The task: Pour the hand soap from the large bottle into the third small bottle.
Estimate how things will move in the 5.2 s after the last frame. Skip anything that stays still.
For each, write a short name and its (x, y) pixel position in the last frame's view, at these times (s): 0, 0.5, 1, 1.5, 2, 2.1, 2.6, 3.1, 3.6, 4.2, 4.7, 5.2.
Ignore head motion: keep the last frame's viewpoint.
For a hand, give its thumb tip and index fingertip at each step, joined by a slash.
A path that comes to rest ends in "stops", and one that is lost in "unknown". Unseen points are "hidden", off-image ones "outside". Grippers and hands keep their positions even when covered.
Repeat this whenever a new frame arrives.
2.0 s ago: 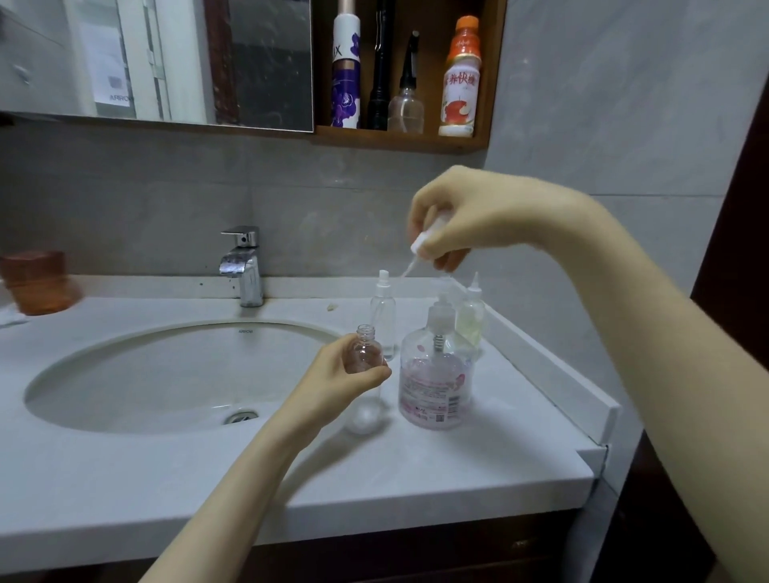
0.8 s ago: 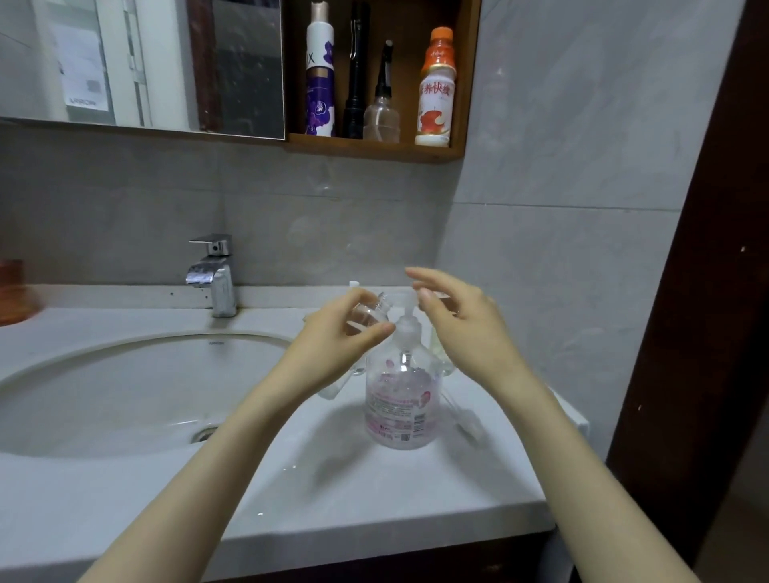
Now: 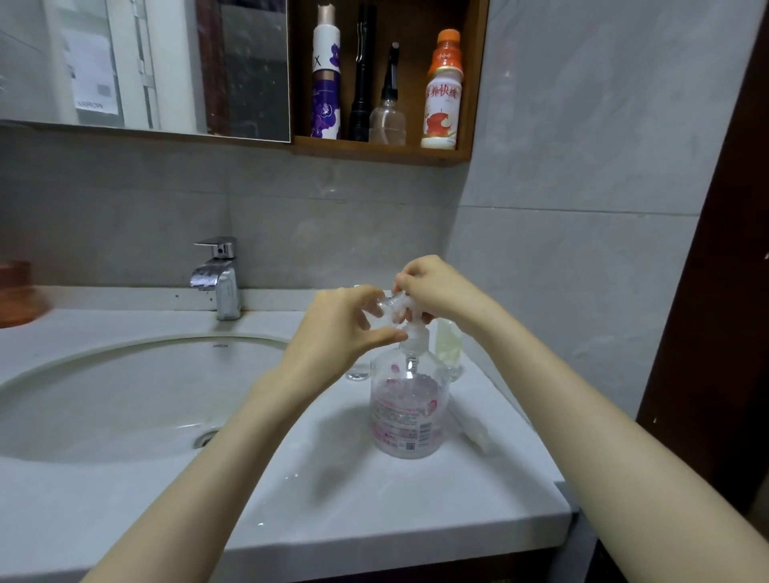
left hand: (407, 333)/(389, 297) (408, 338)/(380, 313) (401, 335)/(374, 324) (400, 336)/(375, 324) (399, 335)/(374, 325) (401, 337)/(376, 327) (398, 337)/(377, 324) (400, 337)/(377, 327) (397, 336)/(377, 322) (400, 340)/(380, 325) (401, 336)/(379, 320) (400, 343)/(378, 327)
right hand: (404, 277)/(394, 293) (395, 304)/(385, 316) (401, 312)/(383, 320) (400, 313)/(381, 319) (395, 298)/(388, 300) (394, 298)/(389, 300) (389, 299)/(382, 301) (396, 307)/(388, 305) (389, 299)/(381, 300) (395, 311)/(385, 310) (395, 298)/(384, 295) (401, 302)/(385, 299)

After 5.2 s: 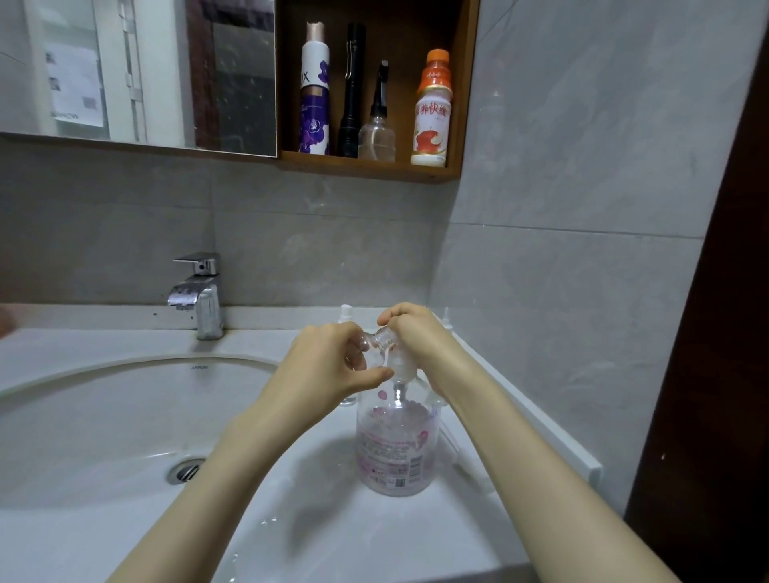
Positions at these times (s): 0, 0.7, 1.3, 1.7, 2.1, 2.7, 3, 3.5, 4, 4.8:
small clear plastic bottle: (357, 353) (356, 349) (358, 350) (357, 347) (363, 345) (364, 337) (363, 339) (359, 347) stops
right hand: (392, 325)/(375, 322) (385, 320)/(373, 317) (392, 322)/(379, 318) (393, 319)/(383, 316) (385, 327)/(372, 326) (382, 318)/(376, 326) (386, 324)/(371, 332) (380, 328)/(371, 333) (383, 332)/(371, 342) (378, 330)/(373, 329)

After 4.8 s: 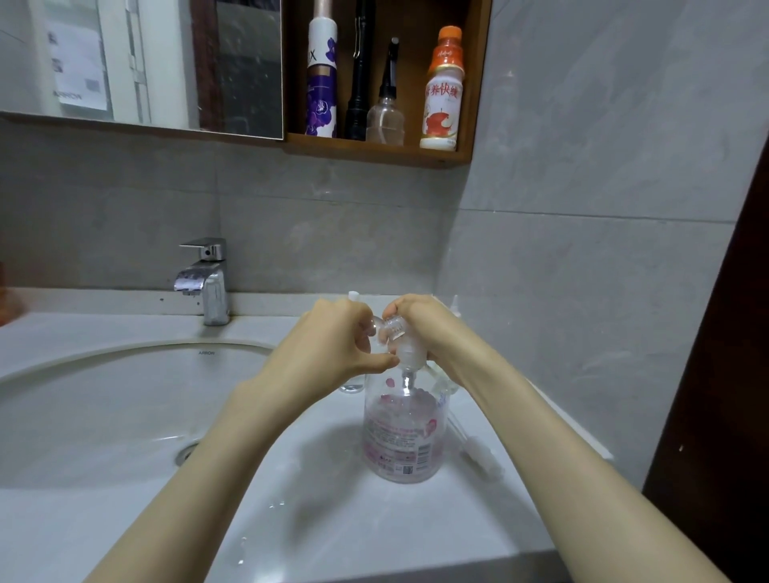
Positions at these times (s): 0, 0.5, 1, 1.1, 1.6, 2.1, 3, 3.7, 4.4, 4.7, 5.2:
left hand: (397, 352)/(370, 346) (399, 346)/(374, 331) (402, 348)/(377, 333) (400, 347)/(377, 335) (399, 348)/(373, 333) (395, 344)/(369, 329) (405, 348)/(378, 334) (397, 344)/(362, 338) (396, 344)/(371, 335) (395, 344)/(367, 336) (396, 349)/(366, 340)
right hand: (387, 314)/(382, 313) (391, 317)/(385, 319) (397, 319)/(381, 320) (398, 315)/(378, 315) (401, 271)/(412, 306) (372, 370)/(401, 293) (401, 357)/(407, 302) (398, 354)/(406, 311) (394, 351)/(405, 300) (394, 352)/(404, 304) (394, 352)/(407, 307)

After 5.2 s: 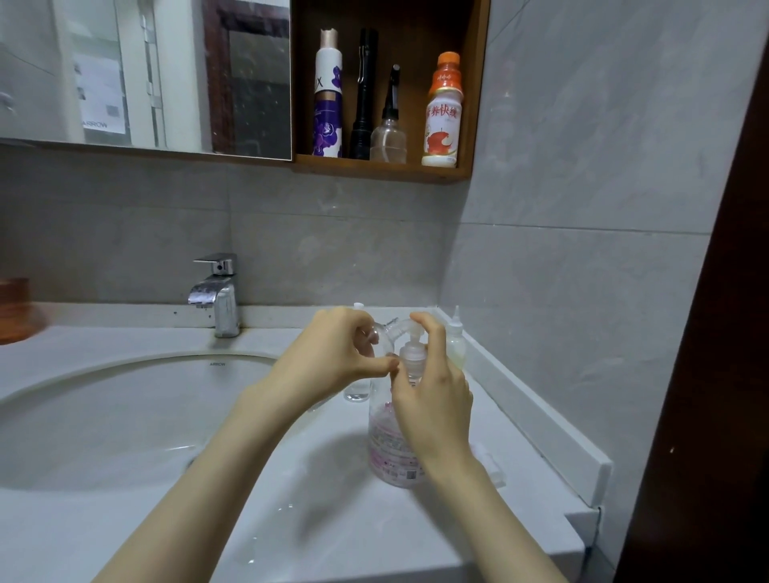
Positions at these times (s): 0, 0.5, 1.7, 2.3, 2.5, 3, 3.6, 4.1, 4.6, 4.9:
left hand: (397, 357)/(369, 349) (398, 353)/(368, 340) (399, 349)/(370, 333) (394, 350)/(370, 335) (390, 354)/(366, 346) (398, 352)/(369, 337) stops
right hand: (395, 360)/(407, 317) (392, 359)/(403, 306) (408, 339)/(402, 352) (387, 364)/(395, 312) (386, 356)/(396, 321) (395, 353)/(422, 311) (405, 344)/(395, 309) (399, 342)/(393, 311) (399, 345)/(396, 312) (429, 338)/(409, 322)

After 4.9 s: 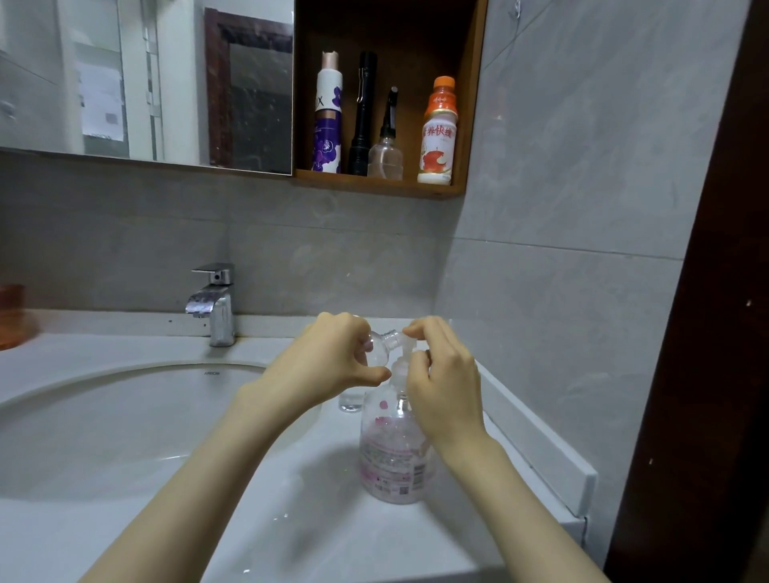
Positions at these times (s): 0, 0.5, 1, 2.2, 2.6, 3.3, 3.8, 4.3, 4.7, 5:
right hand: (426, 355)/(406, 339) (414, 353)/(404, 347) (403, 360)/(396, 325) (409, 339)/(393, 326) (416, 335)/(400, 341) (387, 306)/(390, 336) (375, 313)/(377, 339) (382, 317)/(381, 341) (382, 317)/(377, 341) (386, 328)/(379, 346)

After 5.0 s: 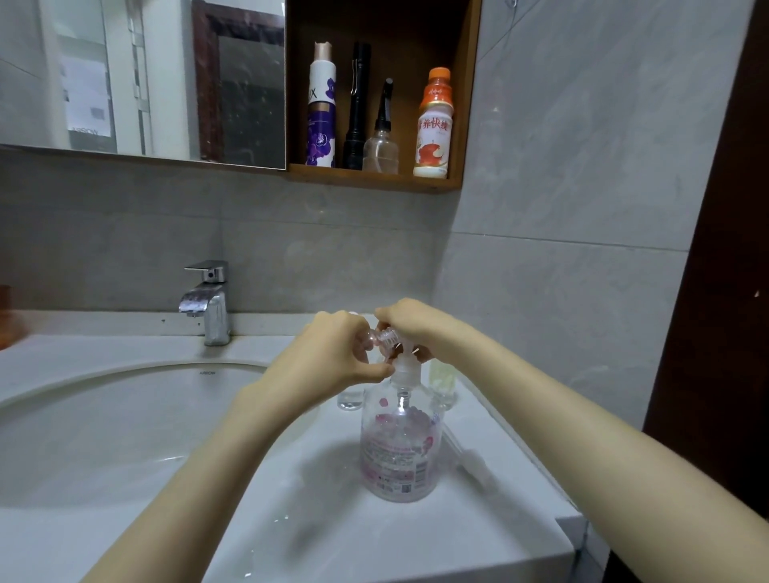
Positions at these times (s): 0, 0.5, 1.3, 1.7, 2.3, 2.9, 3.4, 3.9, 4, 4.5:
small clear plastic bottle: (364, 350) (365, 351) (363, 349) (364, 352) (361, 349) (346, 380) (345, 379) (343, 382) (345, 385) (346, 378)
left hand: (394, 365)/(363, 360) (391, 368)/(364, 362) (388, 367)/(363, 362) (390, 373)/(367, 363) (390, 365)/(366, 360) (395, 372)/(367, 365) (403, 369)/(371, 368) (400, 368)/(373, 371) (401, 372)/(374, 374) (372, 383)/(387, 357)
right hand: (384, 323)/(377, 341) (385, 313)/(379, 334) (386, 331)/(376, 345) (384, 316)/(381, 335) (370, 304)/(371, 338) (373, 314)/(377, 337) (373, 313)/(372, 342) (379, 328)/(375, 344) (374, 325)/(377, 348) (373, 297)/(376, 331)

